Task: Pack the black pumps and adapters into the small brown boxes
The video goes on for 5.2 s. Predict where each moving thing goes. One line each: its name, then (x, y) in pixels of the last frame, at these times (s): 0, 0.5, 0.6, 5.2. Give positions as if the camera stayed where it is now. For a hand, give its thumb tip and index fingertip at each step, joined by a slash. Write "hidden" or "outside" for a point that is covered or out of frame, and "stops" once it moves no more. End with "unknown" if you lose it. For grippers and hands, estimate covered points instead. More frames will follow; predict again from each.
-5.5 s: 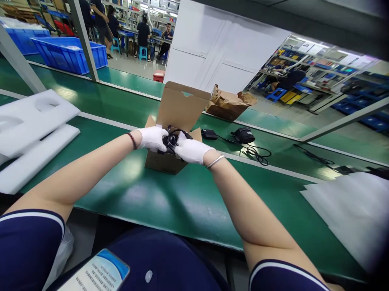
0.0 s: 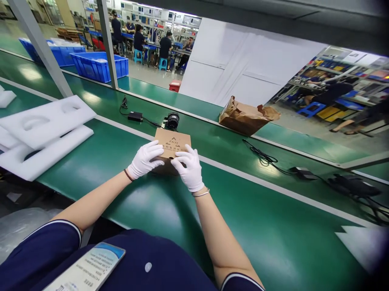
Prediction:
small brown cardboard box: (171, 150) (168, 148) (169, 148) (127, 119)
left hand: (164, 163)/(163, 152) (168, 163)/(161, 152) (167, 162)/(160, 152) outside
right hand: (174, 160)/(176, 162) (170, 161)/(168, 158) (170, 159)/(168, 156) outside

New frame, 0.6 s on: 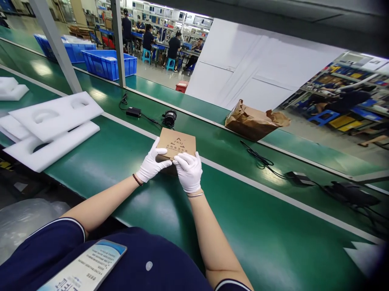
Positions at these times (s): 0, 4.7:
small brown cardboard box: (176, 149) (137, 118)
left hand: (172, 163)/(165, 153) outside
right hand: (175, 160)/(173, 157) outside

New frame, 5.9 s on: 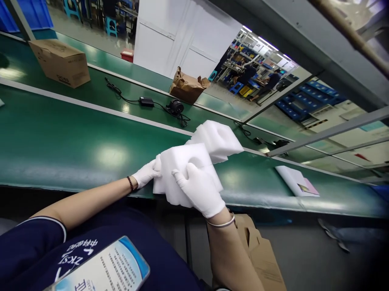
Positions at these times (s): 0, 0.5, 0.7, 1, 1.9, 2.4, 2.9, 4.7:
stack of white foam inserts: (182, 178) (163, 170) stops
white foam square with hole: (191, 162) (200, 136) (175, 82) (174, 100) (172, 151) (179, 153) (117, 114) hidden
left hand: (168, 175)/(169, 160) (167, 153)/(152, 121) (172, 93)/(170, 91) (168, 101)/(158, 95) (154, 159)/(170, 139) (163, 153)/(174, 141) (114, 104)/(118, 105) unknown
right hand: (174, 170)/(188, 178) (163, 152)/(183, 157) (176, 89)/(200, 67) (184, 88)/(194, 93) (162, 160)/(186, 138) unknown

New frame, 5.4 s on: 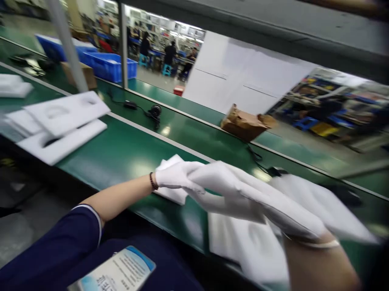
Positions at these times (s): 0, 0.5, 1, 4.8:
stack of white foam inserts: (246, 242) (246, 242) (242, 235) outside
white foam square with hole: (225, 190) (187, 168) (180, 171) hidden
left hand: (208, 197)/(215, 176) (156, 146)/(155, 140) (228, 249)/(227, 219) unknown
right hand: (231, 188)/(219, 176) (163, 168)/(174, 163) (260, 226)/(268, 229) unknown

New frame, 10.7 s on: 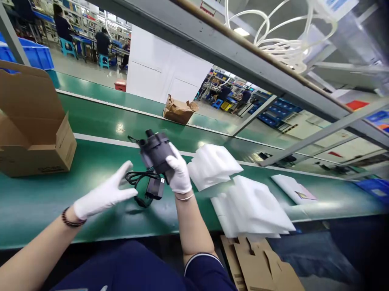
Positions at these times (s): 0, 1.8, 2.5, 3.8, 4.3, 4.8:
black pump: (157, 152) (70, 195) (64, 198) (54, 193) (51, 202) (63, 197)
white foam square with hole: hidden (101, 195) (91, 180) (84, 188) stops
white foam end cap: hidden hidden hidden hidden (16, 203) (32, 199)
left hand: (135, 190)/(129, 159) (79, 197)/(57, 200) (74, 198)/(70, 198) unknown
right hand: (169, 155)/(166, 140) (103, 174)/(94, 186) (62, 204)/(59, 211) (57, 206)/(54, 211) (51, 210)/(54, 209) (92, 170)/(102, 171)

